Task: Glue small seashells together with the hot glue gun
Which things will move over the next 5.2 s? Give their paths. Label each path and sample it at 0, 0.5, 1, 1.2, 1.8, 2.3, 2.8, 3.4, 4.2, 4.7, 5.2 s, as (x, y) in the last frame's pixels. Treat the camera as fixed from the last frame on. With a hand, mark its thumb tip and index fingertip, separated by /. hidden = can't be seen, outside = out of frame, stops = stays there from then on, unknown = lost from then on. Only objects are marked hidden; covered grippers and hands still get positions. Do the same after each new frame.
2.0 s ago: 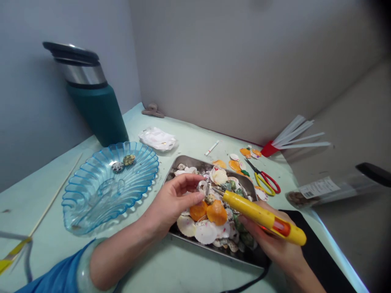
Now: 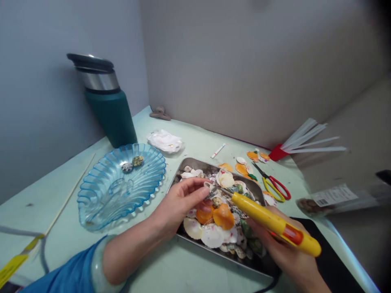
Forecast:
yellow hot glue gun: (272, 222) (270, 221) (268, 220) (267, 218) (267, 217) (269, 212) (274, 209) (279, 208) stops
small speckled seashell piece: (209, 187) (181, 166) (126, 159) (124, 157) (128, 159) (131, 161) stops
left hand: (212, 188)/(211, 185) (184, 167)/(185, 163) (127, 155)/(128, 154) (120, 157)/(125, 157) (135, 156)/(133, 160) (192, 207)/(193, 206) (198, 195)/(203, 192) (203, 209)/(208, 202) (210, 207)/(221, 195) (207, 206)/(206, 209) (192, 190)/(194, 189)

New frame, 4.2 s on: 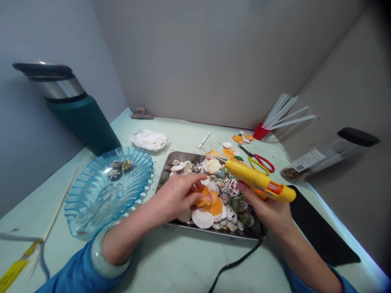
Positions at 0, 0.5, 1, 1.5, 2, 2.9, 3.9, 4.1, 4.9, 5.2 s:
yellow hot glue gun: (258, 180) (257, 180) (257, 181) (257, 180) (255, 180) (238, 196) stops
white scallop shell with pink marks: hidden hidden hidden (183, 179) (195, 179) (192, 180) (199, 185) stops
left hand: (198, 193)/(208, 180) (196, 192)/(196, 196) (180, 182)/(183, 180) (187, 176)/(181, 182) (198, 173)/(195, 178) (196, 172)/(193, 177) (205, 180)/(204, 184) (204, 177)/(202, 186) stops
right hand: (239, 187)/(238, 181) (238, 187)/(237, 182) (238, 187)/(237, 184) (238, 187)/(237, 183) (238, 187)/(237, 184) (231, 200)/(229, 195) (233, 198)/(230, 194) stops

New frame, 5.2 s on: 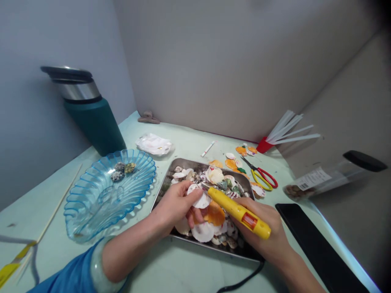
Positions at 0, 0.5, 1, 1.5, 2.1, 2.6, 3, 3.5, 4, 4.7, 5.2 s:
white scallop shell with pink marks: (200, 196) (200, 196) (200, 198) (200, 198) (199, 198) (197, 193) (198, 194) (200, 197) (194, 191) (197, 193) (199, 198)
left hand: (208, 188)/(203, 197) (207, 187)/(202, 197) (207, 189)/(203, 198) (205, 189)/(202, 199) (207, 189)/(203, 198) (203, 185)/(198, 194) (204, 185)/(200, 195) (208, 188)/(201, 200) (201, 184)/(195, 193) (203, 185)/(198, 196) (206, 188)/(201, 200)
right hand: (238, 212)/(233, 208) (234, 212)/(232, 207) (235, 214)/(232, 209) (234, 213)/(231, 207) (235, 213)/(232, 208) (234, 214)/(232, 208) (233, 211)/(233, 210) (232, 212)/(232, 210) (232, 218)/(231, 217) (233, 212)/(232, 210) (232, 214)/(231, 210)

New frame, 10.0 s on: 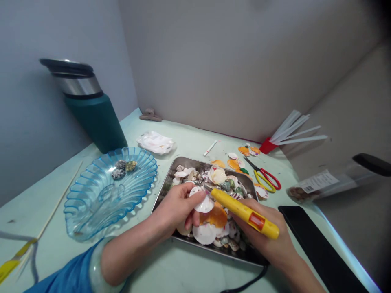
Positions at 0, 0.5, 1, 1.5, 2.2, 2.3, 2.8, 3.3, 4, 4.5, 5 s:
white scallop shell with pink marks: (202, 199) (203, 200) (202, 200) (203, 200) (203, 200) (203, 200) (203, 200) (201, 196) (196, 192) stops
left hand: (209, 190)/(205, 200) (209, 191)/(205, 201) (210, 191)/(205, 201) (210, 191)/(205, 200) (209, 191)/(206, 200) (210, 191)/(206, 200) (209, 191)/(205, 201) (208, 188)/(201, 199) (201, 184)/(198, 193) (201, 183)/(197, 194) (204, 185)/(198, 195)

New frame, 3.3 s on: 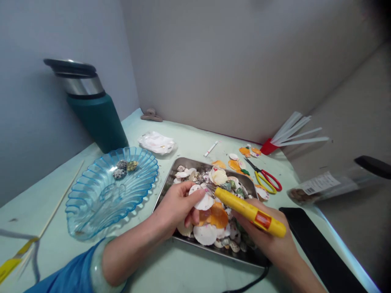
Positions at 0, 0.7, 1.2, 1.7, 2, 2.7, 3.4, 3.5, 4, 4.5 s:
white scallop shell with pink marks: (202, 197) (197, 192) (197, 192) (198, 194) (200, 196) (202, 201) (196, 192) (196, 192) (199, 195) (203, 202)
left hand: (209, 188)/(203, 200) (202, 184)/(199, 193) (202, 184)/(198, 194) (205, 186)/(199, 196) (207, 188)/(202, 199) (210, 190)/(206, 203) (201, 183)/(198, 191) (200, 183)/(198, 191) (207, 186)/(201, 195) (211, 192)/(206, 204)

